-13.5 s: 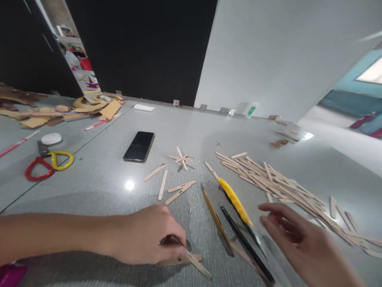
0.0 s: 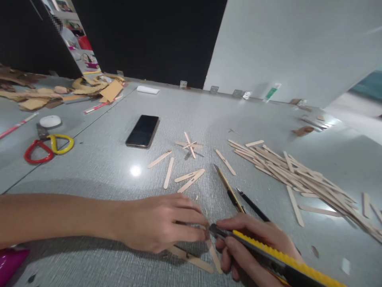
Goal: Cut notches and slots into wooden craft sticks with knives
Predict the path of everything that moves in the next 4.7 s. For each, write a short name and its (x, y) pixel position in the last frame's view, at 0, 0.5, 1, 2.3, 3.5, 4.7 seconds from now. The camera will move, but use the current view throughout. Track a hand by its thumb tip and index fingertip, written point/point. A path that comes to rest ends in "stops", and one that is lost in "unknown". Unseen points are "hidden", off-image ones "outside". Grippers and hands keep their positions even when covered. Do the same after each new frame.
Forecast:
large yellow utility knife: hidden hidden (277, 256) (254, 262) (254, 270) (274, 270)
marked wooden craft stick: (212, 249) (210, 249) (210, 246) (208, 243) (207, 241) (208, 239)
left hand: (189, 238)/(205, 240) (186, 239)/(205, 239) (187, 236)/(204, 234) (188, 232)/(204, 233) (193, 238)/(198, 234) (192, 238)/(193, 235)

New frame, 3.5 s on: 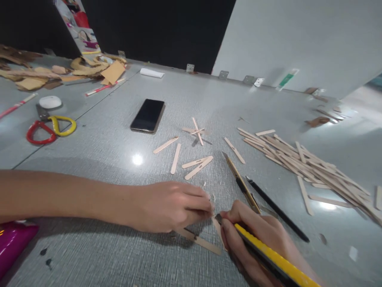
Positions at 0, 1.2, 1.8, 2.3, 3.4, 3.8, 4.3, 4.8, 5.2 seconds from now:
large yellow utility knife: (269, 255) (293, 256) (298, 246) (284, 243) (290, 246) (287, 250) (298, 257) (307, 255) (304, 252)
marked wooden craft stick: (217, 226) (218, 224) (209, 214) (211, 215) (212, 219) stops
left hand: (203, 223)/(206, 219) (202, 222)/(201, 220) (203, 214)/(217, 200) (207, 229)/(226, 207) (211, 253)/(229, 211) (212, 254)/(231, 213) (213, 252)/(223, 215) (212, 254)/(227, 211) (211, 252)/(227, 211)
right hand: (223, 217)/(237, 238) (228, 209)/(239, 238) (228, 206)/(233, 229) (223, 212)/(229, 230) (222, 214)/(232, 234) (218, 216)/(223, 230) (219, 217)/(231, 232) (222, 212)/(235, 233) (219, 211)/(225, 228)

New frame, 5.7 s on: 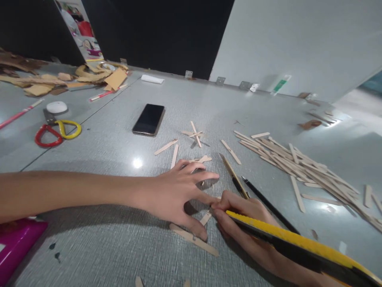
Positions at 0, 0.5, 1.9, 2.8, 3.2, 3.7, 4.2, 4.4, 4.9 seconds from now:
large yellow utility knife: (286, 241) (289, 246) (275, 237) (272, 237) (263, 237) (264, 243) (264, 246) (266, 247) (273, 251)
left hand: (209, 246)/(223, 210) (210, 247)/(219, 213) (203, 206)/(207, 211) (195, 214)/(199, 214) (193, 214)/(199, 213) (194, 216)/(191, 212) stops
right hand: (215, 208)/(224, 227) (215, 213)/(232, 229) (217, 209)/(220, 225) (216, 210)/(222, 226) (215, 210)/(219, 223) (213, 212)/(221, 228) (214, 215)/(227, 233) stops

